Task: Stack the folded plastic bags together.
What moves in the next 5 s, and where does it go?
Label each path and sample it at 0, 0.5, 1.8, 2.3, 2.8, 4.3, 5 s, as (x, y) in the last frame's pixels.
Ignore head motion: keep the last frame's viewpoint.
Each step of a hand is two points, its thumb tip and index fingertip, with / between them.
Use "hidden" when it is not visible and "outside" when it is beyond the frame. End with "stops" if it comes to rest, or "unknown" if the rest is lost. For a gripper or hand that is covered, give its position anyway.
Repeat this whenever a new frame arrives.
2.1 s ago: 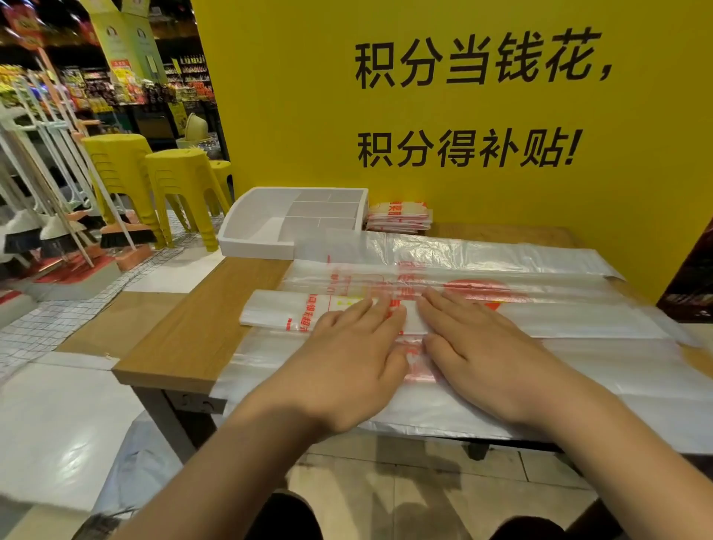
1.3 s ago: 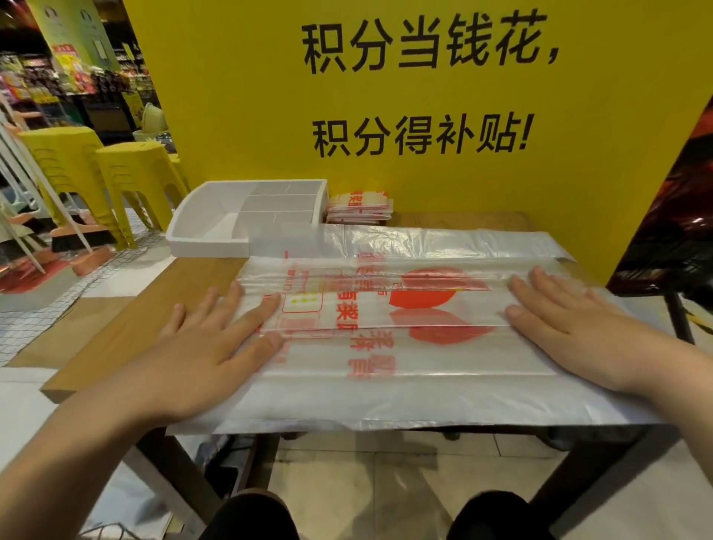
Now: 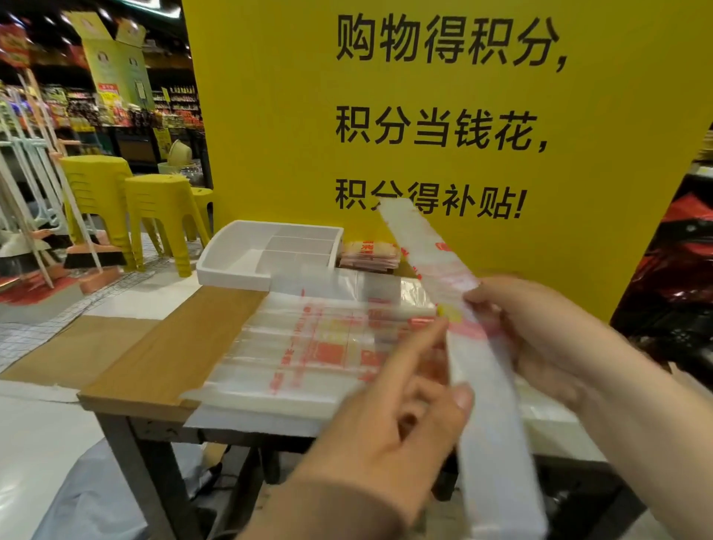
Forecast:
white plastic bag with red print: (470, 332) (435, 376) (437, 383) (438, 381) (437, 380) (433, 388) (441, 368)
left hand: (473, 383)/(460, 311) (438, 484)/(451, 463) (433, 474)/(423, 477) (419, 472)/(411, 472) (419, 468)/(424, 474) (395, 473)/(427, 454) (423, 433)/(424, 422)
right hand: (458, 302)/(454, 300) (500, 433)/(480, 401) (451, 489)/(464, 510) (446, 479)/(473, 491) (449, 475)/(472, 471) outside/(488, 486) (462, 437)/(461, 421)

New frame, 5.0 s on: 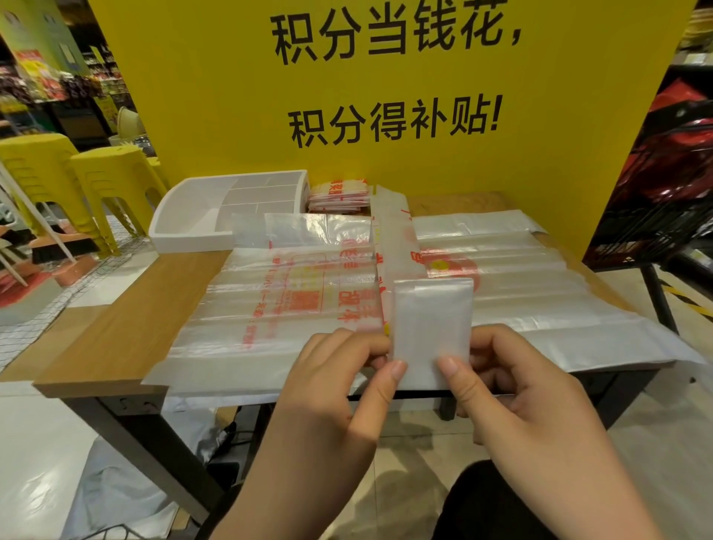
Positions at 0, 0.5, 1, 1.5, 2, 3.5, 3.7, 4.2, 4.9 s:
white plastic bag with red print: (414, 295) (414, 294) (414, 297) (413, 296) (412, 292) (394, 295) (397, 291) (386, 290) (379, 287)
left hand: (400, 365)/(402, 354) (394, 352)/(400, 323) (392, 353)/(399, 342) (415, 386)/(407, 320) (404, 375)/(389, 333) (388, 355)/(392, 358) (383, 336)/(379, 338) (378, 313)/(377, 285) (392, 331)/(381, 300)
right hand: (441, 363)/(441, 347) (440, 343)/(446, 311) (432, 340)/(430, 352) (427, 399)/(414, 313) (438, 377)/(427, 323) (433, 345)/(435, 360) (425, 328)/(433, 351) (407, 317)/(400, 278) (400, 331)/(389, 301)

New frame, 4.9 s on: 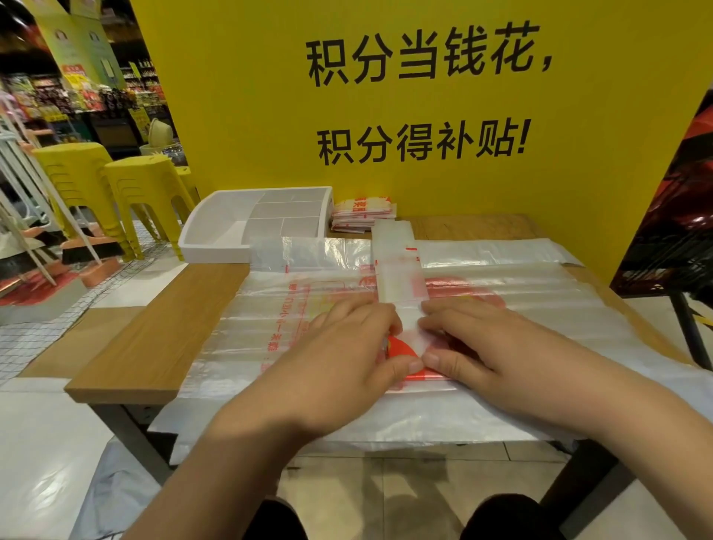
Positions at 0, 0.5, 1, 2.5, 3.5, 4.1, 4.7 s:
white plastic bag with red print: (405, 310) (405, 313) (403, 306) (388, 316) (388, 326) (401, 310) (386, 302)
left hand: (418, 356)/(406, 322) (410, 372)/(405, 310) (416, 350)/(409, 304) (375, 338)/(370, 283) (375, 354)/(377, 302) (384, 313)/(385, 301) (359, 331)/(364, 322)
right hand: (427, 356)/(414, 323) (443, 378)/(415, 312) (424, 383)/(405, 308) (400, 327)/(398, 273) (416, 357)/(391, 298) (405, 327)/(400, 316) (404, 311)/(394, 313)

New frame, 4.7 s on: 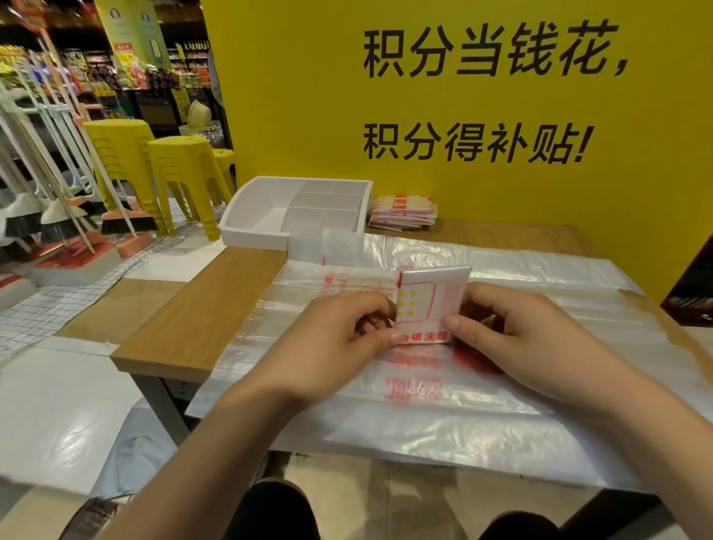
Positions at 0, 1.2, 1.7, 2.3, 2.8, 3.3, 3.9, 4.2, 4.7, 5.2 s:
white plastic bag with red print: (430, 306) (422, 320) (414, 322) (417, 324) (426, 326) (432, 299) (422, 176) (409, 194) (406, 194) (404, 200)
left hand: (399, 333)/(404, 325) (411, 327)/(410, 317) (405, 342)/(405, 290) (413, 324)/(415, 296) (398, 331)/(413, 296) (391, 286)/(416, 260) (393, 168)/(398, 165) (392, 194)/(398, 196) (387, 198)/(389, 190) (418, 288)/(414, 257)
right hand: (449, 318)/(438, 319) (439, 321)/(418, 298) (437, 338)/(418, 291) (429, 333)/(407, 297) (455, 338)/(424, 299) (452, 311)/(435, 257) (434, 178)/(437, 178) (410, 194)/(430, 189) (423, 189)/(418, 188) (452, 291)/(437, 270)

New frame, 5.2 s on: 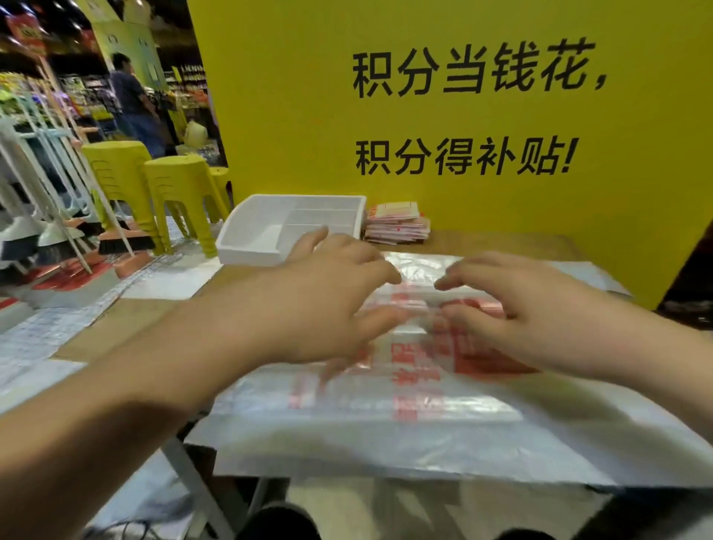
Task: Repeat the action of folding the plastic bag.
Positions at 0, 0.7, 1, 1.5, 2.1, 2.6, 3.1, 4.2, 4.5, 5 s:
white plastic bag with red print: (432, 351) (439, 332) (434, 334) (419, 336) (423, 335) (434, 340) (428, 338) (425, 339) (426, 324) (425, 319)
left hand: (411, 303)/(407, 271) (308, 415)/(313, 395) (268, 383)/(270, 364) (261, 363)/(268, 369) (277, 333)/(282, 338) (284, 353)/(299, 358) (403, 413)/(423, 353) (325, 390)/(361, 359) (341, 336)/(352, 344) (345, 335)/(367, 303)
right hand: (445, 305)/(430, 284) (541, 436)/(524, 431) (595, 409)/(584, 387) (575, 364)/(562, 370) (533, 413)/(496, 337) (503, 422)/(464, 404) (449, 385)/(437, 377) (513, 402)/(485, 375) (503, 358)/(505, 365) (483, 340)/(453, 309)

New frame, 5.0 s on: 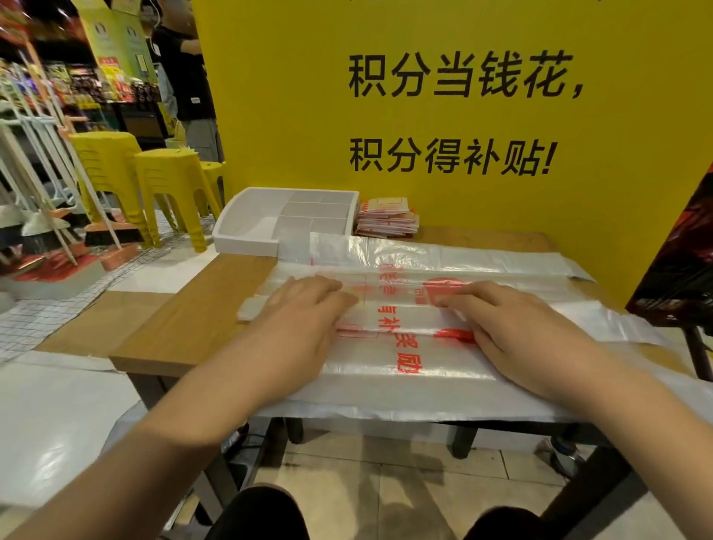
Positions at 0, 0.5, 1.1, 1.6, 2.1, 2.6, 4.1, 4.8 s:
left hand: (339, 316)/(359, 288) (376, 351)/(374, 302) (376, 352)/(364, 309) (353, 323)/(362, 323) (334, 306)/(358, 282) (370, 337)/(368, 294) (319, 326)/(339, 307) (363, 346)/(380, 309)
right hand: (464, 322)/(438, 295) (419, 350)/(398, 312) (484, 355)/(471, 292) (456, 341)/(436, 326) (441, 309)/(427, 281) (414, 336)/(394, 301) (449, 314)/(428, 296) (522, 328)/(504, 295)

